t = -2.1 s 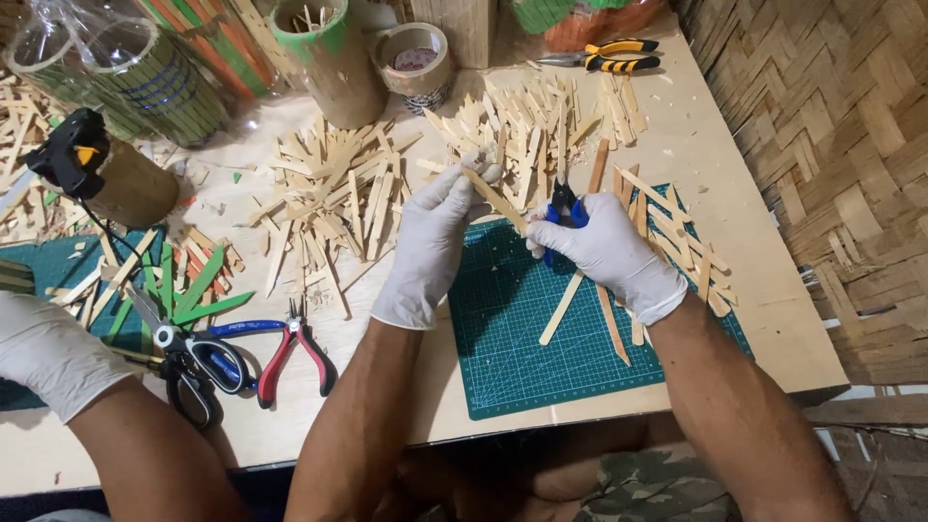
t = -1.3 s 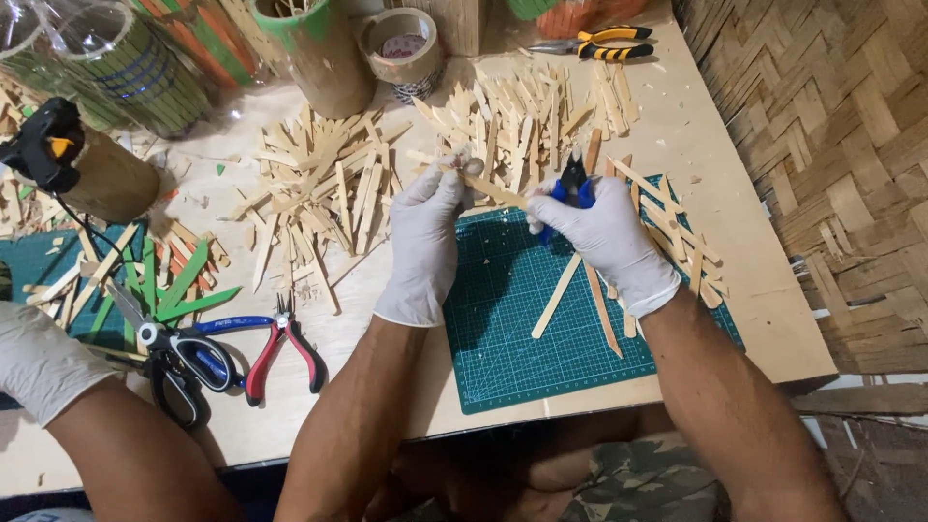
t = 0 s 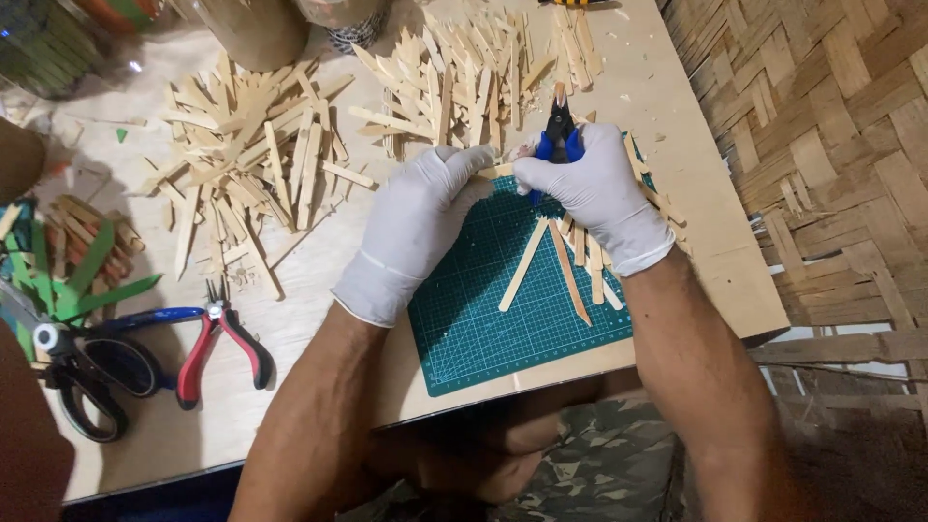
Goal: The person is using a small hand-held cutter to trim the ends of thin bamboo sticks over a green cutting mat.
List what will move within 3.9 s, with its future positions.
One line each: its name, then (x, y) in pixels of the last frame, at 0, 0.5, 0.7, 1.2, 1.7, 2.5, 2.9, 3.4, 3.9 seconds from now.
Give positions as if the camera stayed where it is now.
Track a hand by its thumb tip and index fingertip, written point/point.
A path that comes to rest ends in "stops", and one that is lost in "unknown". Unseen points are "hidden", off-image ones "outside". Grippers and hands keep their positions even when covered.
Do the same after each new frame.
blue-handled cutter: (560, 138) (561, 145) (562, 142) (561, 141) (500, 173) stops
thin pale bamboo stick: (496, 171) (495, 163) (495, 164) (493, 166) (454, 125) (469, 136) stops
thin pale bamboo stick: (497, 173) (497, 164) (496, 165) (494, 167) (455, 126) (470, 137) stops
left hand: (487, 195)/(493, 161) (477, 182)/(483, 172) (477, 183)/(483, 173) (480, 180)/(485, 177) (449, 145)/(452, 131) (463, 155)/(466, 142) (464, 158)/(466, 143) (462, 162)/(460, 144) (461, 164)/(458, 145)
right hand: (510, 163)/(516, 163) (501, 165)/(512, 146) (505, 162)/(516, 148) (503, 162)/(512, 145) (485, 174)/(489, 167) (495, 176)/(494, 173) (489, 171)/(500, 189) (494, 170)/(513, 187) (489, 172)/(507, 186)

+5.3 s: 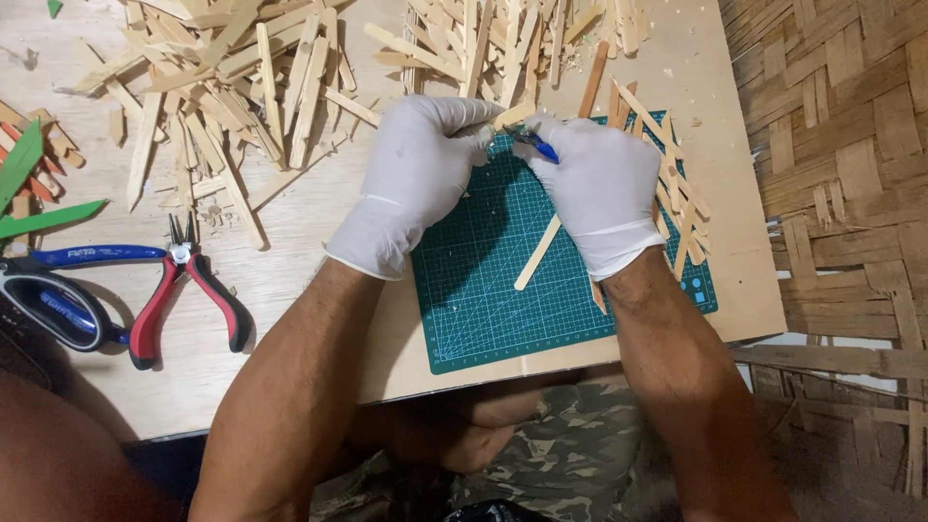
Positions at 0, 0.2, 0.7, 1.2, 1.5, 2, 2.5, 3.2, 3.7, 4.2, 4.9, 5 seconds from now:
blue-handled cutter: (538, 144) (539, 144) (540, 147) (541, 149) (540, 150) (536, 156) (539, 152) (541, 151) (607, 114) (590, 96) (598, 90) (597, 89)
thin pale bamboo stick: (506, 119) (506, 120) (507, 122) (507, 123) (507, 124) (505, 131) (511, 132) (512, 129) (523, 104) (523, 102) (525, 109) (525, 109)
thin pale bamboo stick: (508, 120) (507, 121) (509, 123) (509, 125) (509, 126) (507, 133) (512, 134) (513, 130) (524, 106) stops
left hand: (485, 138)/(491, 107) (484, 142)/(491, 109) (484, 142)/(490, 113) (482, 144)/(489, 117) (482, 145)/(487, 118) (481, 145)/(486, 132) (485, 144)/(488, 141) (490, 140)/(494, 138) (498, 127)/(504, 116) (506, 125)/(500, 110) (512, 128)/(504, 113) (516, 134)/(508, 109)
right hand: (522, 143)/(539, 116) (523, 145)/(537, 117) (537, 148)/(539, 126) (540, 149)/(541, 130) (540, 150)/(543, 131) (512, 154)/(559, 157) (533, 143)/(559, 147) (534, 133)/(552, 139) (559, 95)/(560, 88) (532, 101)/(533, 100) (535, 97)/(538, 101) (538, 96)/(542, 101)

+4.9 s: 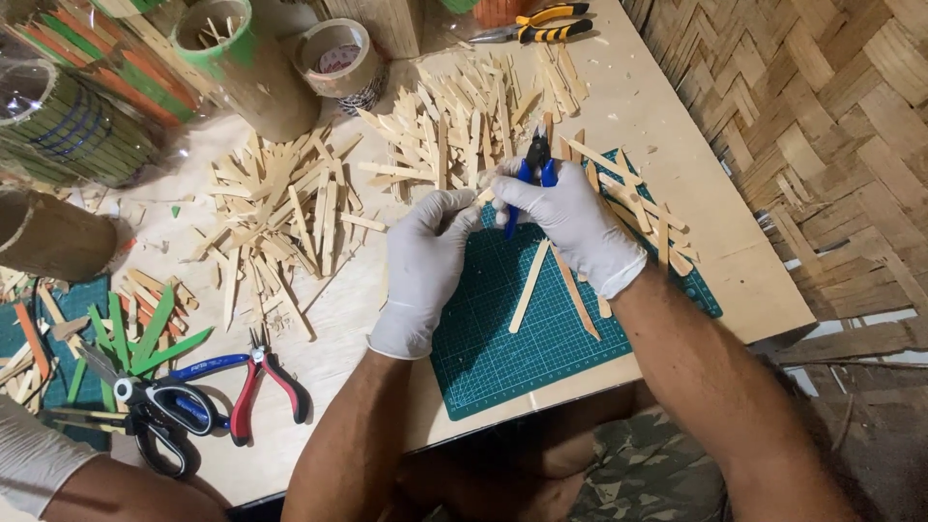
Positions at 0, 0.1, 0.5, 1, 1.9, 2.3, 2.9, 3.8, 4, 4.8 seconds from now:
blue-handled cutter: (536, 165) (536, 165) (583, 136) (576, 138) (575, 137) (525, 170) (534, 166) (535, 168) (527, 169) (499, 211)
thin pale bamboo stick: (487, 194) (487, 195) (493, 178) (500, 179) (502, 186) (479, 162) (499, 156) (500, 159) (487, 158) (474, 148)
thin pale bamboo stick: (487, 196) (487, 196) (494, 184) (501, 182) (503, 187) (480, 164) (501, 158) (501, 161) (488, 160) (475, 150)
left hand: (482, 210)/(475, 201) (485, 214)/(476, 198) (475, 217)/(457, 174) (464, 210)/(470, 185) (471, 218)/(480, 222) (455, 203)/(470, 212) (492, 217)/(478, 190) (485, 214)/(483, 208) (471, 204)/(471, 203) (452, 201)/(454, 193)
right hand: (488, 185)/(494, 186) (491, 183)/(498, 186) (531, 143)/(537, 147) (527, 146)/(531, 150) (518, 149)/(526, 150) (475, 193)/(486, 194) (486, 190)/(504, 199) (487, 196)/(503, 207) (481, 192)/(494, 202) (484, 204)/(498, 218)

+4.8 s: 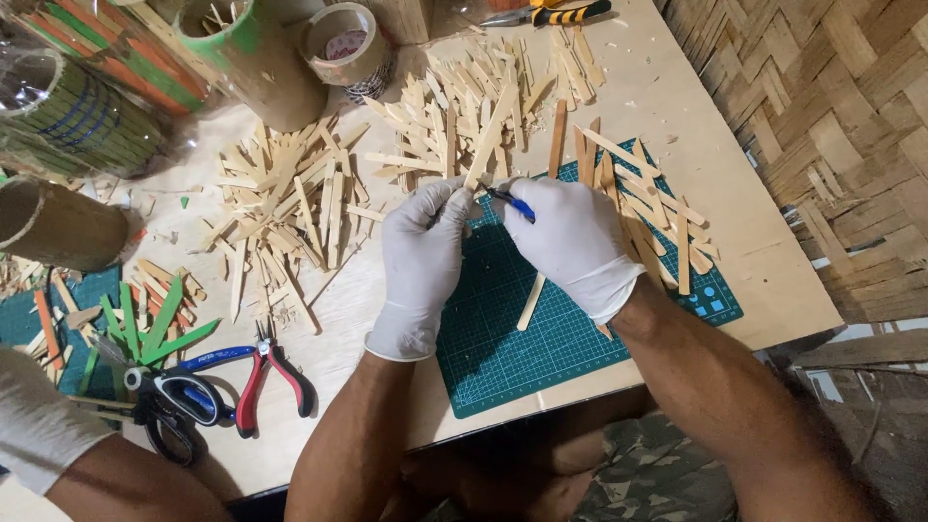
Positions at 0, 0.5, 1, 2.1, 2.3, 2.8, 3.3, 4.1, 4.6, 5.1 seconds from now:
thin pale bamboo stick: (490, 139) (492, 141) (494, 146) (499, 144) (500, 150) (501, 167) (503, 179) stops
thin pale bamboo stick: (492, 141) (493, 143) (496, 147) (500, 145) (501, 151) (503, 168) (505, 180) stops
left hand: (467, 194)/(469, 186) (469, 194)/(470, 184) (473, 196)/(472, 187) (478, 196)/(483, 190) (478, 197)/(481, 190) (477, 212)/(480, 202) (469, 222)/(479, 208) (475, 225)/(481, 214) stops
right hand: (500, 197)/(514, 212) (501, 201)/(512, 218) (506, 203)/(512, 210) (506, 199)/(527, 211) (505, 201)/(521, 209) (510, 209)/(526, 211) (514, 217)/(521, 219) (524, 220)/(531, 209) (519, 217)/(541, 213) (509, 211)/(537, 203)

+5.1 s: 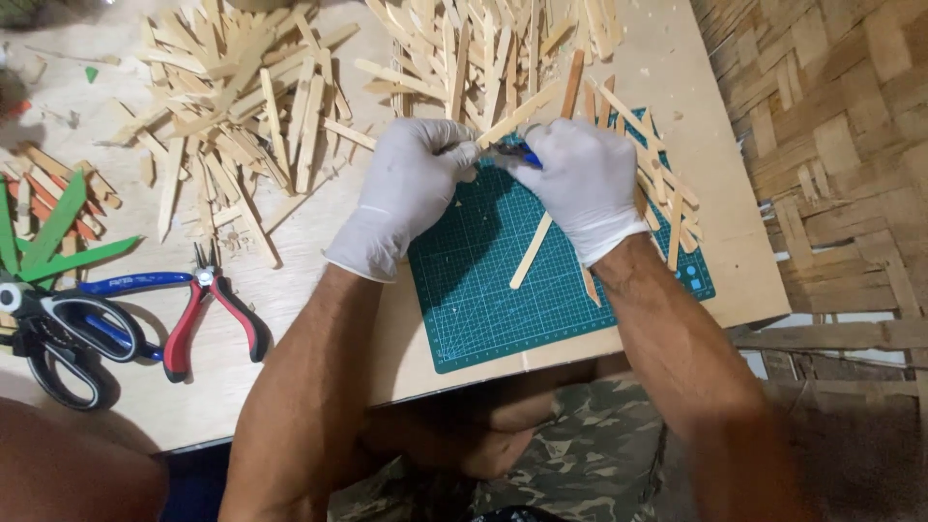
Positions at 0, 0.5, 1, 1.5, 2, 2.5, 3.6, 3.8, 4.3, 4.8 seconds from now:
blue-handled cutter: (526, 155) (626, 98) (612, 93) (592, 103) (543, 135) (538, 131) (591, 105) (600, 100) (598, 90) (596, 102)
thin pale bamboo stick: (518, 116) (520, 111) (515, 125) (488, 111) (460, 93) (466, 78) (503, 81) (488, 70) (490, 61) hidden
thin pale bamboo stick: (519, 117) (522, 113) (517, 127) (490, 111) (467, 99) (489, 81) (533, 114) (536, 118) (539, 105) (530, 100)
left hand: (475, 154)/(482, 156) (475, 152)/(483, 138) (472, 146)/(478, 132) (517, 139)/(499, 90) (492, 123)/(481, 126) (495, 128)/(486, 135) (507, 143)/(494, 121) (492, 133)/(482, 112) (469, 95)/(447, 50) (520, 153)/(508, 135)
right hand: (504, 151)/(537, 147) (562, 86)/(573, 111) (549, 103)/(564, 99) (541, 96)/(553, 89) (503, 129)/(509, 135) (490, 136)/(498, 129) (528, 107)/(548, 101) (540, 99)/(557, 98) (537, 95)/(554, 88) (535, 101)/(541, 94)

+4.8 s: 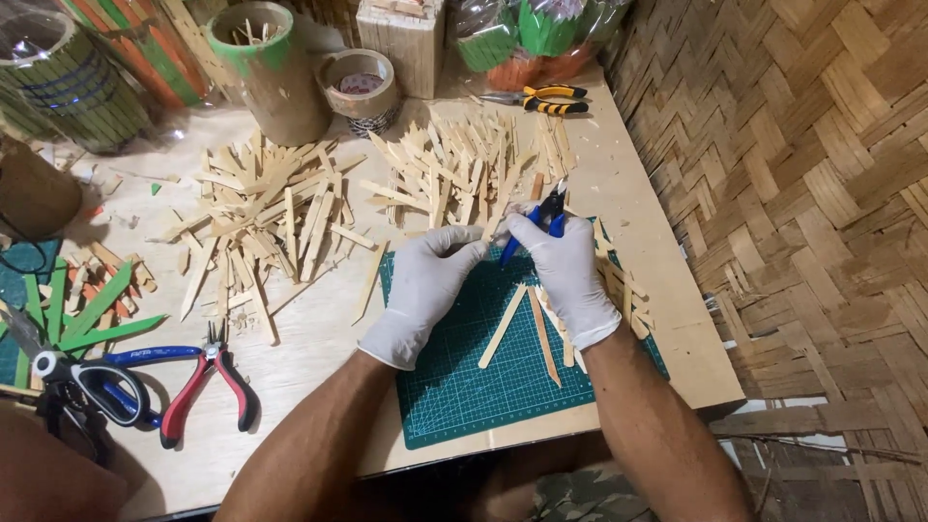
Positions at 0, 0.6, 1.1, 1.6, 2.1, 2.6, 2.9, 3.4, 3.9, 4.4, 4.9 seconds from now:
blue-handled cutter: (548, 215) (533, 220) (543, 218) (560, 208) (556, 210) (580, 206) (568, 206) (562, 208) (511, 237) (563, 209) (575, 212)
thin pale bamboo stick: (497, 213) (487, 223) (483, 209) (512, 219) (504, 216) (494, 218) (484, 210) (479, 208) (474, 228) (514, 222) (494, 218)
left hand: (491, 253)/(482, 239) (488, 243)/(474, 231) (480, 243)/(472, 232) (497, 258)/(493, 250) (493, 253)/(488, 246) (487, 246)/(476, 217) (465, 219)/(452, 195) (480, 233)/(470, 204) (490, 237)/(489, 228) (504, 263)/(497, 230) (479, 238)/(470, 215)
right hand: (500, 214)/(506, 209) (480, 234)/(489, 229) (502, 224)/(505, 223) (518, 211)/(528, 211) (521, 206)/(525, 209) (537, 196)/(548, 201) (530, 200)/(540, 201) (527, 203)/(535, 206) (481, 240)/(478, 232) (520, 207)/(531, 213) (533, 201)/(540, 210)

